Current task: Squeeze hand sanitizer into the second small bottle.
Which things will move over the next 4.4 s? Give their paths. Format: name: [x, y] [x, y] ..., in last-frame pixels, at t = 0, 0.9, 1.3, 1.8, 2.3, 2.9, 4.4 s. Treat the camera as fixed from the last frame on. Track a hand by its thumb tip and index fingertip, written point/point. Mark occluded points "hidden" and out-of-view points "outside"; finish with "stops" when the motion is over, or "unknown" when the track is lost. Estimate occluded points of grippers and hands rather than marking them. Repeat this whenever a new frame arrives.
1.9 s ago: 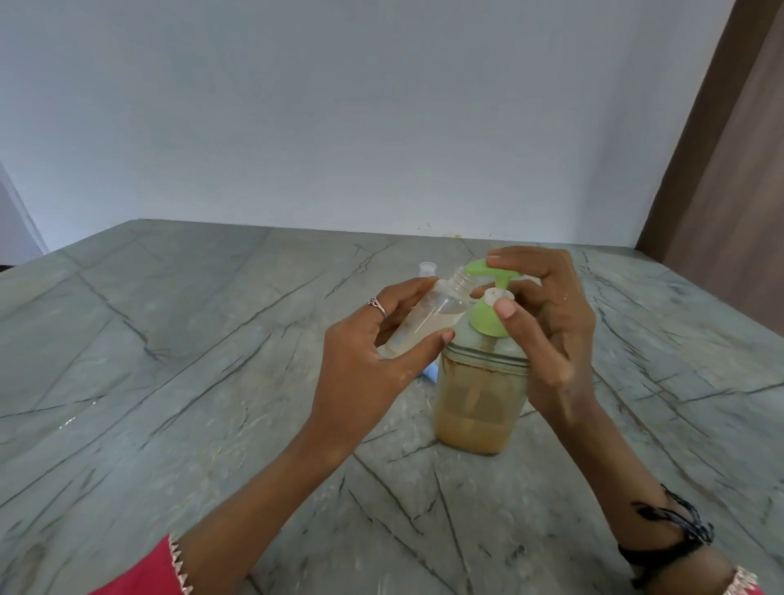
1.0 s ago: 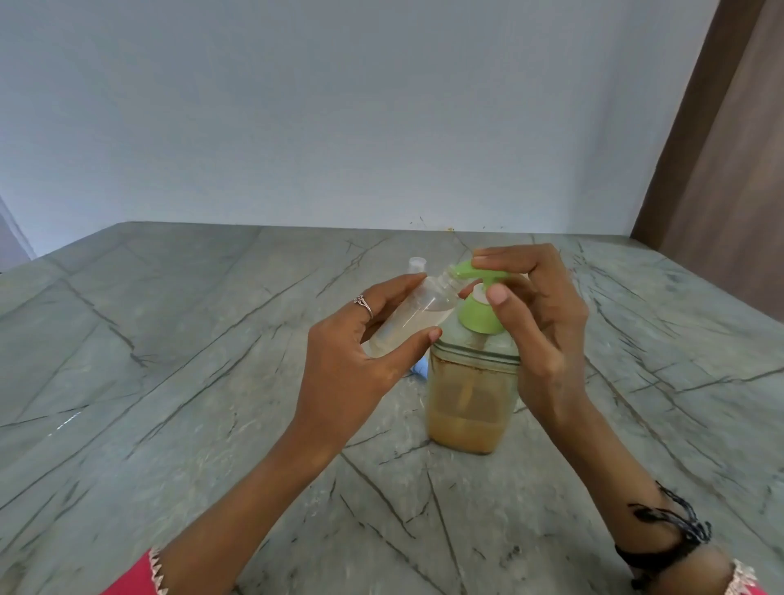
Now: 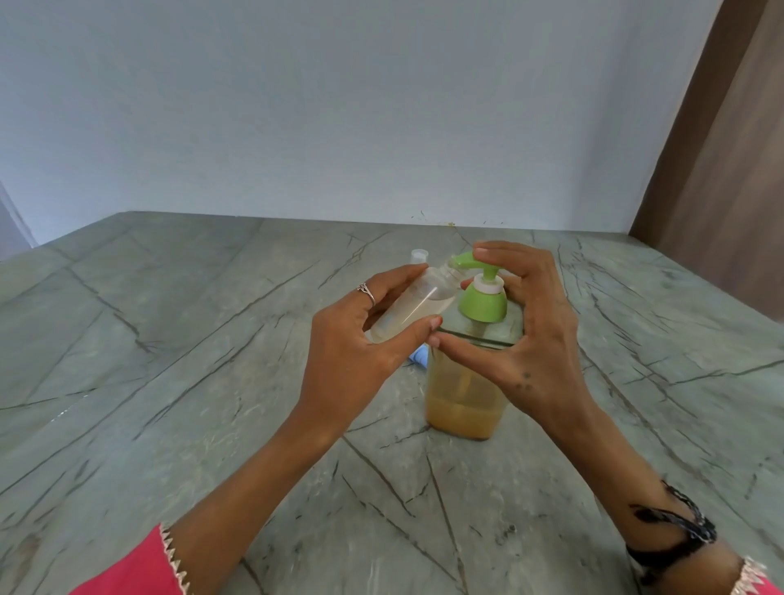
right hand: [431, 332]/[475, 251] [479, 278]/[496, 222] [498, 263]/[478, 235] [498, 256]/[474, 239] [486, 278]/[470, 249] [487, 280]/[471, 251] [477, 274]/[471, 258]

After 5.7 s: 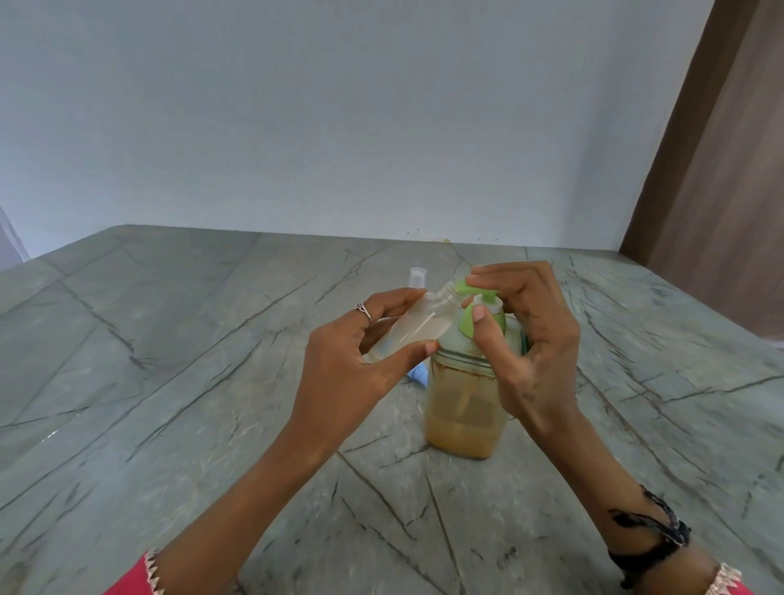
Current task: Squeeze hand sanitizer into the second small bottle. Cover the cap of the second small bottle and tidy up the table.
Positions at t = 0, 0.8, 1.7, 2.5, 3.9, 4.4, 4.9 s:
small clear plastic bottle: [415, 328] [416, 323] [415, 324] [410, 326] [416, 320] [408, 321] [360, 347]
left hand: [436, 344]/[423, 289] [439, 341]/[423, 285] [437, 341]/[424, 285] [434, 341]/[419, 288] [433, 343]/[418, 292] [429, 348]/[401, 300] [380, 353]/[355, 314]
right hand: [480, 300]/[471, 280] [483, 305]/[474, 266] [479, 313]/[477, 261] [474, 302]/[468, 276] [439, 345]/[486, 247] [459, 385]/[534, 282] [400, 371]/[430, 318]

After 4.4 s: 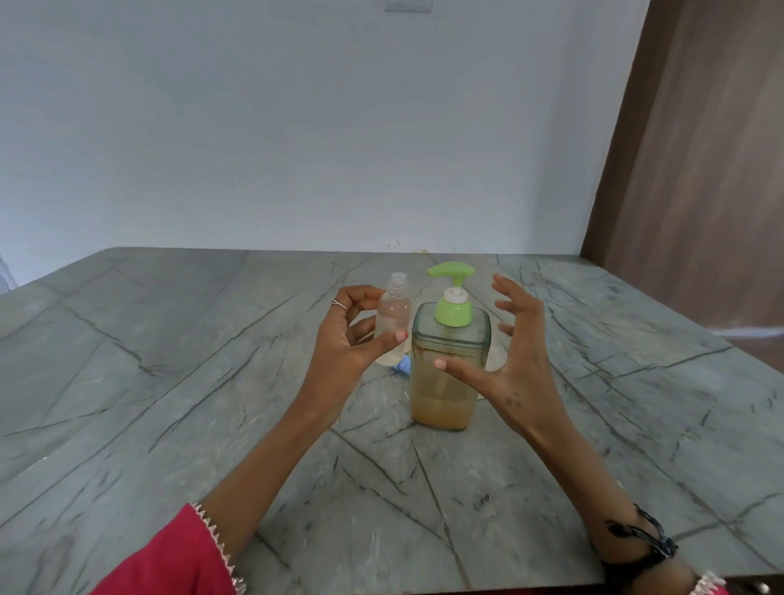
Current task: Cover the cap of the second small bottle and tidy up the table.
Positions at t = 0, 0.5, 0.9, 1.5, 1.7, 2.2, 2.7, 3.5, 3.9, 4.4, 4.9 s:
small clear plastic bottle: [392, 314] [353, 340] [336, 355] [334, 361] [335, 364] stops
blue spray cap with tube: [403, 366] [403, 366] hidden hidden hidden [360, 327] [367, 294] [363, 285] [359, 298] [330, 324] [331, 325]
left hand: [410, 335]/[385, 296] [370, 345]/[347, 312] [354, 351]/[335, 326] [351, 360]/[327, 337] [350, 359]/[327, 338] [349, 362]/[337, 341] [346, 367]/[335, 341] [346, 367]/[338, 342] [344, 370]/[339, 343] [346, 373]/[343, 345] [347, 365]/[342, 343]
right hand: [436, 362]/[490, 276] [387, 351]/[409, 306] [365, 353]/[346, 316] [378, 359]/[379, 342] [374, 357]/[375, 335] [349, 325]/[348, 315] [345, 298]/[359, 291] [347, 290]/[351, 274] [343, 306]/[347, 283] [332, 316]/[322, 303] [313, 331]/[343, 296]

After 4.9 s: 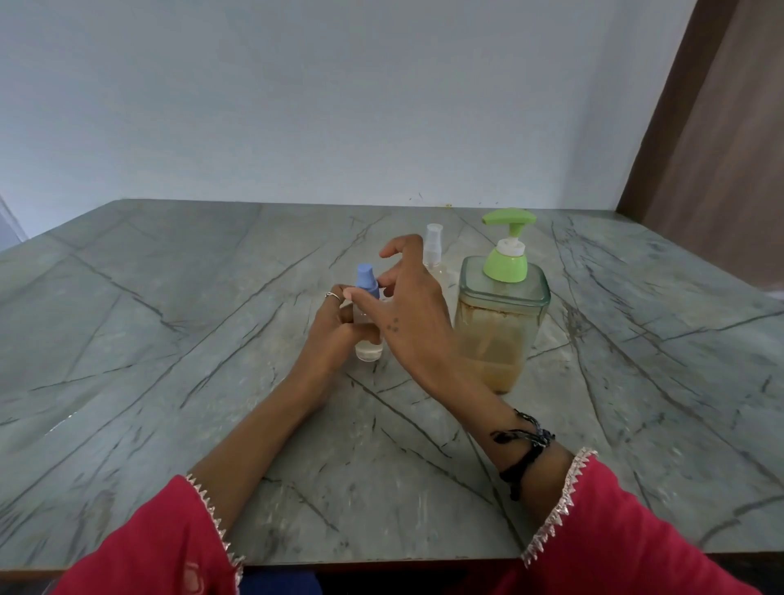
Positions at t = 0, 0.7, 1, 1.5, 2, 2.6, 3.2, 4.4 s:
small clear plastic bottle: [368, 329] [369, 329] [368, 329] [367, 327] [368, 327] [372, 326] [373, 318] [377, 288]
blue spray cap with tube: [366, 280] [366, 281] [367, 282] [367, 280] [368, 281] [372, 278] [373, 276] [377, 247]
left hand: [379, 324]/[373, 300] [380, 315]/[372, 303] [378, 324]/[372, 298] [382, 322]/[372, 297] [383, 320]/[371, 296] [388, 330]/[373, 301] [386, 332]/[361, 301] [363, 310]/[353, 285]
right hand: [346, 286]/[378, 248] [345, 298]/[392, 248] [353, 297]/[384, 247] [361, 297]/[389, 255] [366, 301]/[388, 259] [369, 285]/[399, 263] [360, 312]/[387, 281] [375, 307]/[383, 298]

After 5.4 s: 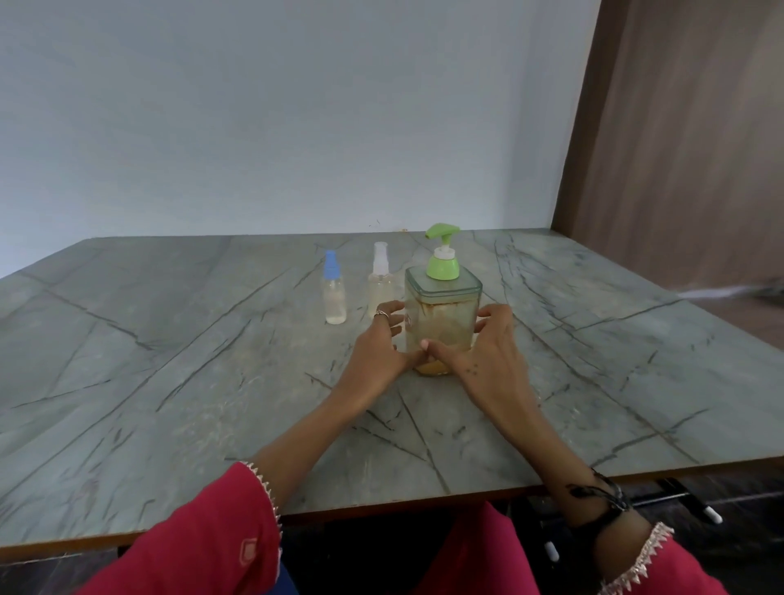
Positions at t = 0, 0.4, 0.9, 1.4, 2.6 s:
sanitizer dispenser with green pump: [442, 313] [460, 291] [462, 275] [453, 269] [455, 268]
left hand: [437, 346]/[406, 299] [459, 324]/[429, 288] [466, 315]/[437, 287] [452, 304]/[432, 279] [447, 302]/[430, 277]
right hand: [423, 341]/[475, 310] [443, 314]/[489, 286] [464, 285]/[473, 272] [464, 293]/[475, 291] [471, 289]/[478, 293]

